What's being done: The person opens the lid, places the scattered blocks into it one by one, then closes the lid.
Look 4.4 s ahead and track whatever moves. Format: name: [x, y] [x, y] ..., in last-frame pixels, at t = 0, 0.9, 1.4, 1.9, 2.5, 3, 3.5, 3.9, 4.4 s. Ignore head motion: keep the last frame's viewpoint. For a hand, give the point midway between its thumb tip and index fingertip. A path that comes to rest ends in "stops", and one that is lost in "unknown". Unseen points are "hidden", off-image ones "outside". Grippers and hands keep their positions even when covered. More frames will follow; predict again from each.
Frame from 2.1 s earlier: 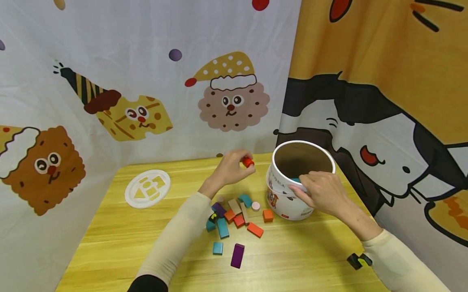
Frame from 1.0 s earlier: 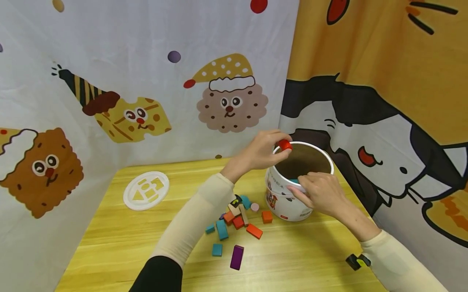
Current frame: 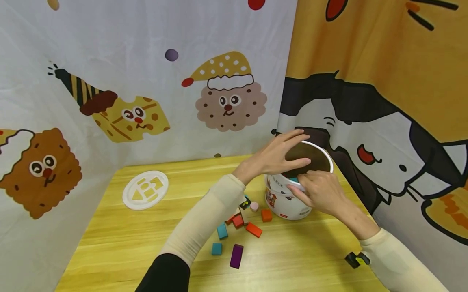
small natural wood cylinder block: [219, 199] [219, 199] [219, 199] [219, 199] [219, 200] [218, 198] [218, 188] [217, 173] [226, 157]
left hand: [311, 150] [259, 154] [233, 172] [227, 195] [224, 203] [222, 203] [222, 192] [222, 177] [232, 160]

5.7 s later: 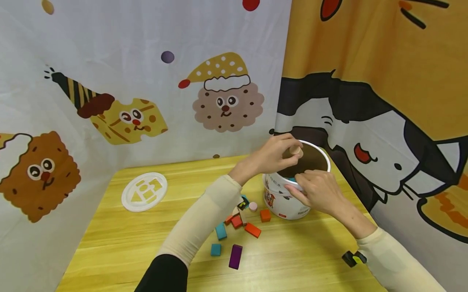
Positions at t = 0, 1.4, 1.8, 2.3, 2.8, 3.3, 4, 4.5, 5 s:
small blue block: [209, 214] [209, 214] [209, 214] [209, 214] [209, 214] [209, 214] [206, 213] [203, 208] [207, 192]
left hand: [302, 152] [283, 155] [252, 164] [228, 183] [215, 205] [214, 211] [210, 215] [208, 210] [210, 193]

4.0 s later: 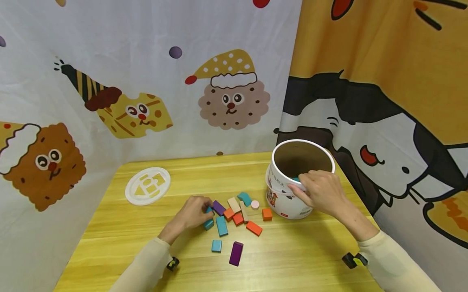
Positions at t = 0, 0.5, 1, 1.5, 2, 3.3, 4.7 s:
small blue block: [208, 210] [206, 205] [211, 188] [229, 169] [260, 154] hidden hidden
left hand: [213, 212] [211, 207] [214, 190] [233, 170] [263, 156] [305, 149] [225, 194]

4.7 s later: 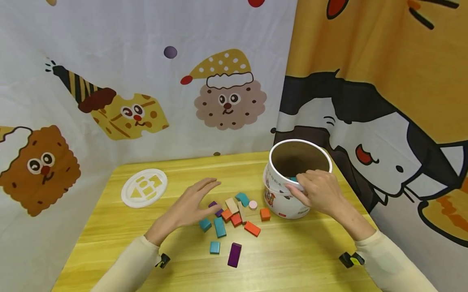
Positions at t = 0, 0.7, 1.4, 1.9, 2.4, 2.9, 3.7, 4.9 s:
teal cube block: [205, 225] [205, 225] [202, 226] [201, 217] [209, 197] [224, 177] [261, 156] hidden
left hand: [222, 195] [213, 224] [208, 229] [208, 221] [215, 200] [230, 180] [268, 160] [300, 148]

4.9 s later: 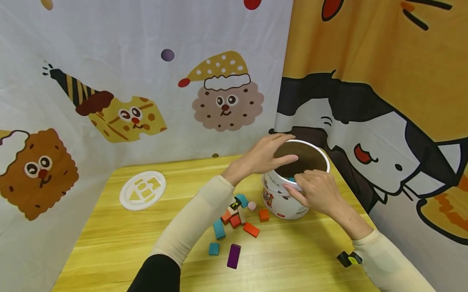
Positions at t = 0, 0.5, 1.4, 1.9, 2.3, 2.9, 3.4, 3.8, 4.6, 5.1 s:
teal arch block: [242, 200] [242, 200] [242, 200] [242, 200] [243, 200] [243, 198] [239, 186] [238, 172] [257, 147] [285, 147]
left hand: [297, 148] [284, 148] [254, 180] [251, 196] [248, 201] [245, 200] [242, 188] [242, 174] [263, 149] [289, 147]

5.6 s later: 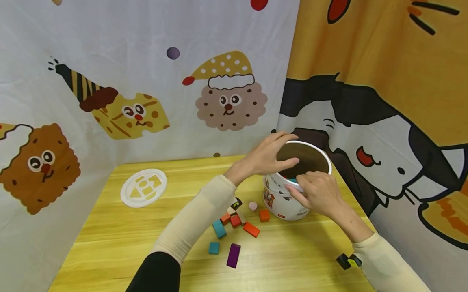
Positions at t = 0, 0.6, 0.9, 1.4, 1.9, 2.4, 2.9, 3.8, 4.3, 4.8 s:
thin natural wood plank block: [241, 217] [241, 217] [241, 217] [241, 217] [241, 217] [242, 218] [244, 217] [243, 184] [247, 164] [262, 150]
left hand: [299, 150] [282, 150] [266, 159] [251, 188] [247, 215] [244, 223] [247, 217] [245, 186] [249, 167] [264, 153]

